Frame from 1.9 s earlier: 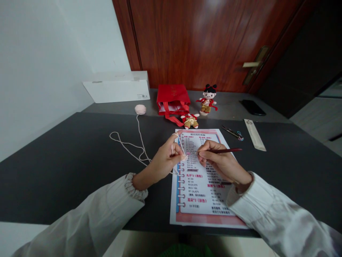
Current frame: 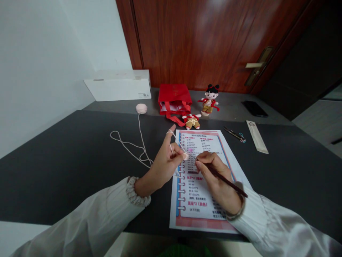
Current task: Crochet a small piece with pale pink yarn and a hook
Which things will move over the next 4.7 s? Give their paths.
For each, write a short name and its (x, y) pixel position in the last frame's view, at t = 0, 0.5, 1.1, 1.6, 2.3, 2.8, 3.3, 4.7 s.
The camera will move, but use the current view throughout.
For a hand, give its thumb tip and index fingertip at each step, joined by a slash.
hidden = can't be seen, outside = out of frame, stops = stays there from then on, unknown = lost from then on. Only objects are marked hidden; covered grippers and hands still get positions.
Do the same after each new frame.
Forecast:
dark red crochet hook: (220, 177) (222, 163) (222, 161) (211, 158) (214, 161) (203, 192) (222, 171) (215, 158)
small pale pink crochet piece: (186, 156) (186, 157) (185, 158) (188, 160) (188, 162) (189, 163) (186, 160) (187, 163)
left hand: (189, 154)/(175, 127) (189, 156)/(178, 130) (189, 156)/(180, 131) (193, 159)/(181, 132) (192, 162)/(176, 131) (193, 163)/(184, 139) (190, 161)/(187, 139) (192, 165)/(183, 134)
right hand: (198, 162)/(199, 165) (200, 157)/(203, 161) (200, 157)/(204, 162) (199, 155)/(206, 158) (197, 158)/(200, 162) (193, 170)/(189, 175) (199, 162)/(202, 164) (198, 156)/(201, 159)

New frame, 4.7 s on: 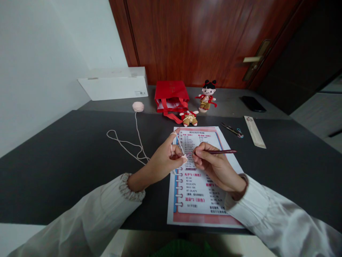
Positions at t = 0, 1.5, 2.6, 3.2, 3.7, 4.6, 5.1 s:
dark red crochet hook: (212, 152) (218, 167) (205, 188) (217, 167) (214, 174) (213, 175) (212, 179)
left hand: (189, 160)/(181, 130) (188, 157)/(179, 133) (191, 160)/(191, 146) (187, 154)/(177, 131) (182, 154)/(182, 132) (191, 162)/(186, 140) (192, 159)/(190, 143)
right hand: (195, 151)/(199, 154) (195, 160)/(197, 164) (192, 169)/(185, 172) (195, 157)/(197, 161) (193, 163)/(194, 167) stops

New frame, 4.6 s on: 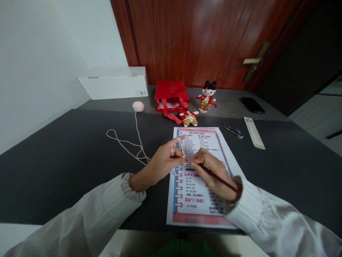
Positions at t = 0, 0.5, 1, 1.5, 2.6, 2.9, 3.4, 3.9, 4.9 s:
dark red crochet hook: (213, 175) (212, 178) (221, 156) (222, 156) (212, 153) (221, 151) (224, 165) (209, 188) (218, 168)
left hand: (190, 161)/(186, 140) (192, 158)/(190, 142) (187, 160)/(188, 142) (184, 164)/(192, 150) (194, 160)/(193, 143) (192, 159)/(191, 142) (190, 158)/(190, 142) (193, 164)/(194, 150) (183, 152)/(186, 153)
right hand: (192, 164)/(193, 169) (194, 164)/(193, 168) (200, 156)/(204, 157) (201, 160)/(204, 160) (198, 151)/(202, 154) (202, 151)/(206, 156) (199, 159)/(202, 165) (192, 172)/(188, 176) (195, 158)/(197, 164)

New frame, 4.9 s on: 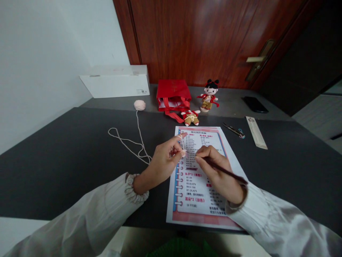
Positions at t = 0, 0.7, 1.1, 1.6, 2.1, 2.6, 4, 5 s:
dark red crochet hook: (219, 168) (213, 151) (205, 181) (231, 165) hidden hidden hidden hidden
small pale pink crochet piece: (183, 153) (187, 157) (189, 155) (197, 150) (212, 82) hidden hidden hidden
left hand: (184, 152)/(187, 153) (189, 156)/(184, 160) (194, 156)/(191, 153) (200, 150)/(202, 138) (228, 74)/(235, 43) unknown
right hand: (196, 158)/(198, 164) (198, 150)/(203, 156) (192, 163)/(191, 172) (205, 154)/(208, 157) (279, 59)/(286, 69) unknown

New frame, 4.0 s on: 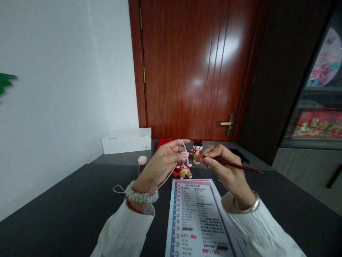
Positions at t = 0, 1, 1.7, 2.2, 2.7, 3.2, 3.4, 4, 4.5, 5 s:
dark red crochet hook: (228, 163) (210, 153) (220, 156) (224, 162) (218, 173) (220, 166) (220, 166) (219, 170) (215, 170) (205, 181)
small pale pink crochet piece: (185, 156) (188, 155) (188, 156) (186, 154) (187, 150) (186, 150) (186, 151) (186, 149) (190, 151) (192, 151)
left hand: (190, 155)/(191, 142) (193, 155)/(191, 139) (191, 155)/(188, 141) (190, 153)/(186, 139) (189, 148)/(184, 135) (188, 148)/(185, 138) (188, 150)/(186, 147) (186, 149)/(186, 138) (189, 150)/(187, 134) (194, 150)/(191, 136)
right hand: (204, 160)/(208, 162) (200, 149)/(204, 155) (201, 152)/(204, 159) (200, 155)/(202, 161) (195, 161)/(195, 164) (199, 157)/(202, 162) (198, 157)/(201, 162) (196, 159)/(197, 163) (194, 159)/(195, 162) (191, 163)/(188, 164)

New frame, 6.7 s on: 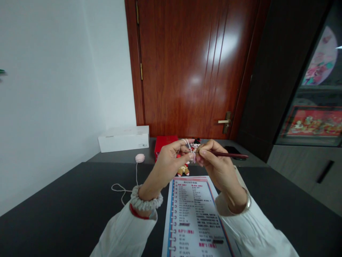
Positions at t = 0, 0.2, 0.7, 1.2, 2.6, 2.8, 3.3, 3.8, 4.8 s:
dark red crochet hook: (219, 154) (218, 170) (209, 178) (218, 162) (228, 166) (227, 165) (215, 154) (220, 155) (224, 158)
small pale pink crochet piece: (192, 156) (192, 152) (193, 151) (192, 153) (183, 169) (183, 172) (189, 160) (188, 160) (187, 162)
left hand: (197, 155)/(197, 142) (196, 153)/(194, 141) (194, 150)/(181, 126) (192, 152)/(182, 131) (186, 169)/(190, 141) (186, 172)/(193, 145) (195, 159)/(184, 132) (192, 159)/(179, 130) (191, 161)/(180, 131)
right hand: (199, 151)/(203, 158) (195, 157)/(197, 162) (194, 159)/(193, 164) (197, 156)/(200, 159) (205, 170)/(208, 170) (206, 171)/(210, 171) (199, 151)/(205, 158) (203, 153)/(207, 159) (203, 157)/(207, 161)

